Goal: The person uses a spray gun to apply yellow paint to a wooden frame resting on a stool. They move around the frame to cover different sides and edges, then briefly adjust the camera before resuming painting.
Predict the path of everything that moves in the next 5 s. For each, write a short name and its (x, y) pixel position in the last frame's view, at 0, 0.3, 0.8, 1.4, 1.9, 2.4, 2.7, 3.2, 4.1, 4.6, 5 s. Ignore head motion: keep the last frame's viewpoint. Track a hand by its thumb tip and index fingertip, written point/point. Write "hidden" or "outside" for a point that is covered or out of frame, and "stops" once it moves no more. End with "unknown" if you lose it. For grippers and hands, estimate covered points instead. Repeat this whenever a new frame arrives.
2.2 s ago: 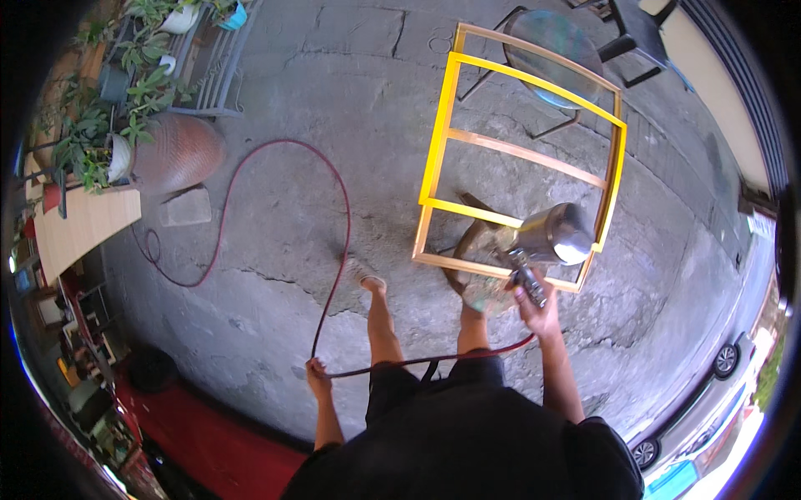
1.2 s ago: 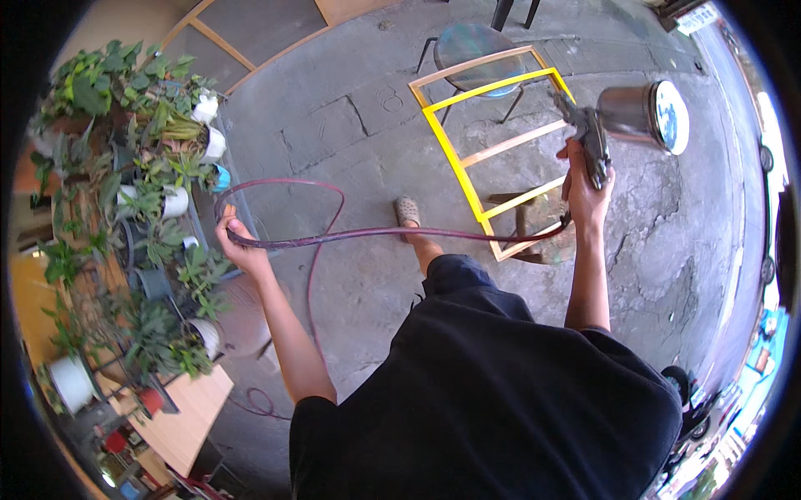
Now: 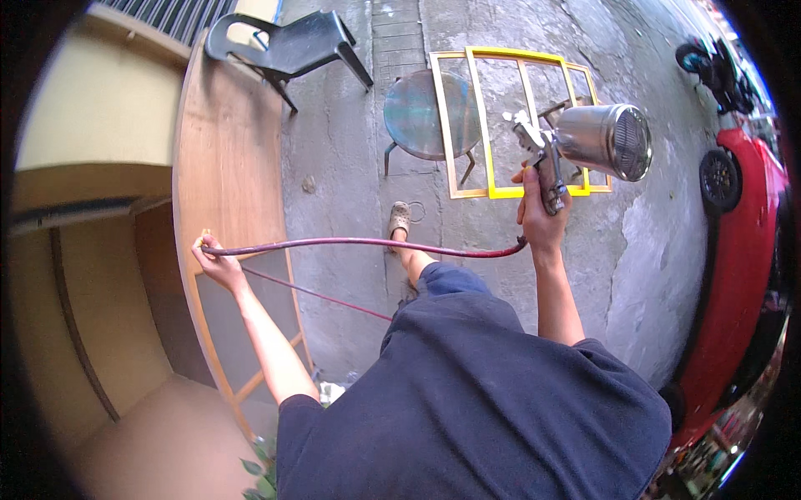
metal spray gun with paint cup: (571, 144) (528, 115) (528, 89) (491, 156) (465, 164) (438, 155) (440, 152) (439, 74) (457, 115) (464, 179) (468, 232)
red air hose: (363, 241) (321, 193) (341, 119) (358, 76) (393, 54) (387, 41) (379, 41) (369, 7) (388, 32) (401, 69) (405, 97)
left hand: (206, 237)/(207, 237) (174, 167)/(175, 169) (237, 61)/(238, 66) outside outside outside outside outside outside outside (384, 18)/(388, 18)
right hand: (523, 166)/(520, 164) (481, 126)/(478, 130) (479, 88)/(476, 93) (457, 126)/(455, 129) (446, 136)/(449, 144) (427, 136)/(420, 139) (435, 133)/(430, 140) (424, 59)/(420, 63) (441, 96)/(432, 102) (453, 158)/(444, 162) (462, 210)/(454, 213)

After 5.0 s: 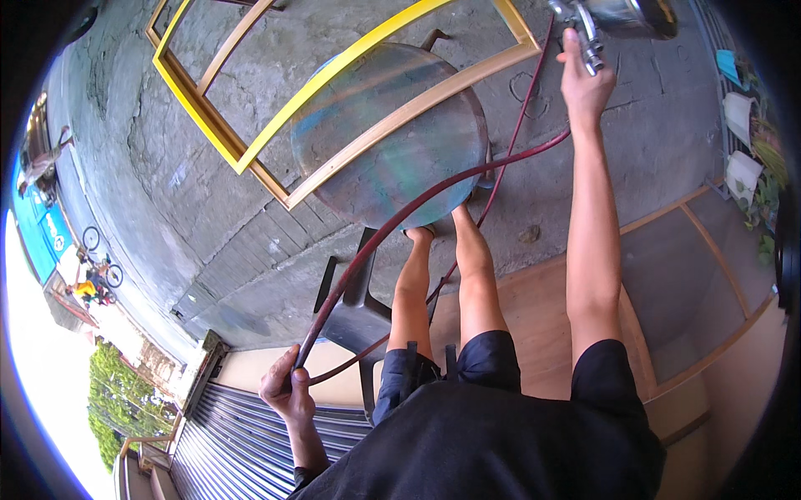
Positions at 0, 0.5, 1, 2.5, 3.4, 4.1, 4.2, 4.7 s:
metal spray gun with paint cup: (601, 18) (530, 54) (621, 15) (244, 213) (461, 31) (619, 50) (575, 44) (384, 121)
red air hose: (394, 221) (360, 237) (391, 225) (284, 319) (337, 261) (368, 211) (360, 226) (291, 291)
left hand: (299, 368)/(291, 350) (271, 370)/(265, 350) (302, 376)/(296, 358) (274, 405)/(270, 393) (284, 387)/(281, 372) (293, 375)/(287, 356) (283, 378)/(277, 360) (267, 397)/(263, 383)
right hand: (567, 36)/(565, 46) (495, 94)/(500, 103) (574, 26)/(574, 46) (251, 252)/(268, 244) (429, 77)/(447, 83) (576, 49)/(561, 60) (532, 65)/(523, 76) (360, 165)/(369, 170)

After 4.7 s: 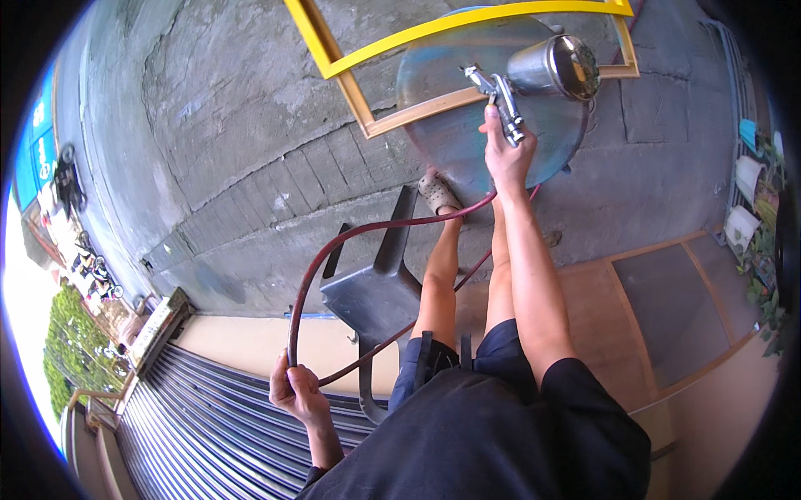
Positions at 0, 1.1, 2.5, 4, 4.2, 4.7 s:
metal spray gun with paint cup: (526, 77) (469, 40) hidden hidden hidden hidden
red air hose: (350, 232) (326, 235) (457, 195) (217, 159) (178, 187) (237, 243)
left hand: (290, 369)/(284, 350) (277, 366)/(271, 347) (299, 262)/(305, 256) (158, 194)/(174, 198) (144, 199)/(161, 188) (172, 254)/(186, 227)
right hand: (489, 108)/(487, 118) (440, 85)/(453, 98) unknown

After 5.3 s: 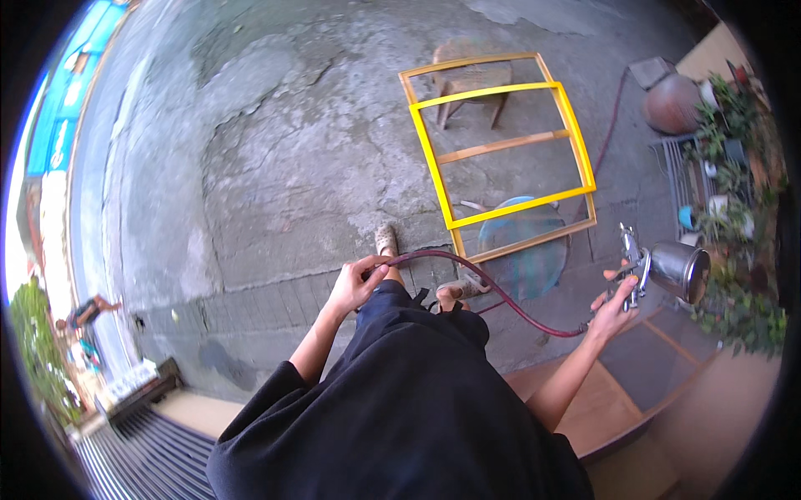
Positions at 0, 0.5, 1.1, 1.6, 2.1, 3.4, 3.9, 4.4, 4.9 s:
metal spray gun with paint cup: (657, 266) (601, 236) (597, 184) (573, 129) (467, 126) (571, 105) (588, 107) (569, 106) (574, 108)
red air hose: (466, 264) (411, 247) (428, 210) (448, 186) (378, 201) (485, 161) (490, 146) (487, 150) (474, 146)
left hand: (387, 266)/(388, 258) (329, 231)/(337, 226) (338, 198)/(345, 196) (369, 198)/(372, 198) (316, 214)/(315, 212) (417, 174)/(419, 170) (428, 152)/(427, 151) (427, 151)/(425, 150) (412, 152)/(408, 152)
right hand: (635, 278)/(626, 263) (572, 241)/(566, 237) (570, 188)/(562, 194) (556, 132)/(550, 144) (451, 139)/(452, 149) (558, 107)/(553, 122) (572, 107)/(565, 121) (555, 110)/(551, 126) (559, 111)/(552, 123)

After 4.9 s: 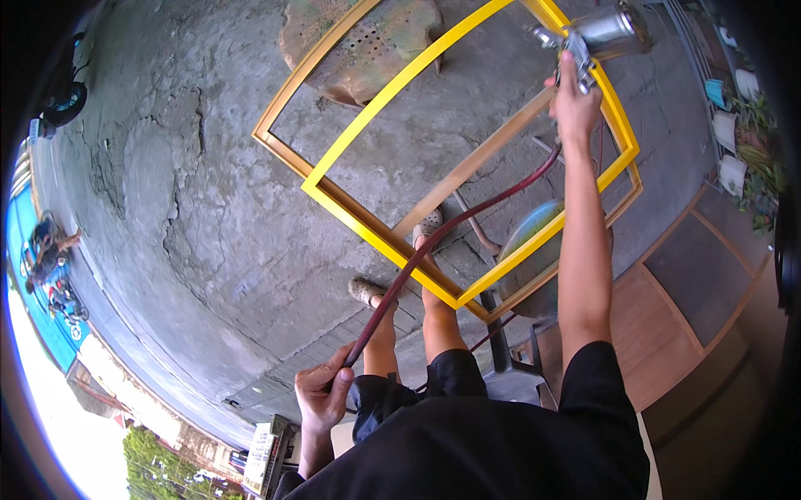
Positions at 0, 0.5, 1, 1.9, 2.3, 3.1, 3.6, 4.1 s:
metal spray gun with paint cup: (588, 40) (497, 108) (428, 161) (433, 132) (522, 65) (606, 38) (467, 128) (410, 237)
red air hose: (438, 235) (377, 299) (345, 331) (356, 319) (402, 278) (447, 240) (364, 310) (353, 341)
left hand: (354, 368)/(348, 346) (306, 400)/(302, 382) (292, 416)/(288, 399) (303, 414)/(298, 397) (335, 400)/(329, 379) (366, 376)/(360, 351) (284, 393)/(282, 377) (285, 387)/(282, 377)
right hand: (562, 56)/(552, 76) (471, 147)/(470, 153) (408, 208)/(416, 213) (414, 175)/(422, 182) (495, 95)/(493, 110) (580, 43)/(564, 64) (443, 177)/(448, 182) (393, 298)/(402, 280)

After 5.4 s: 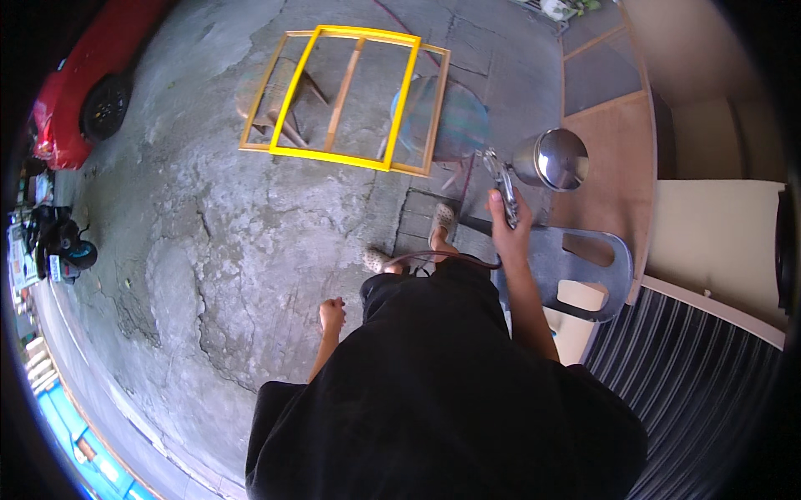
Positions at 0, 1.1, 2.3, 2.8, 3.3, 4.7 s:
metal spray gun with paint cup: (526, 169) (621, 135) (662, 121) (661, 91) (648, 44) outside
red air hose: (432, 252) (489, 213) (605, 100) (615, 74) (595, 40) (567, 0)
left hand: (339, 293)/(343, 306) (405, 220)/(405, 237) unknown
right hand: (493, 192)/(492, 196) (596, 144)/(591, 150) (650, 120)/(647, 122) (650, 92)/(649, 92) (638, 47)/(635, 48) outside

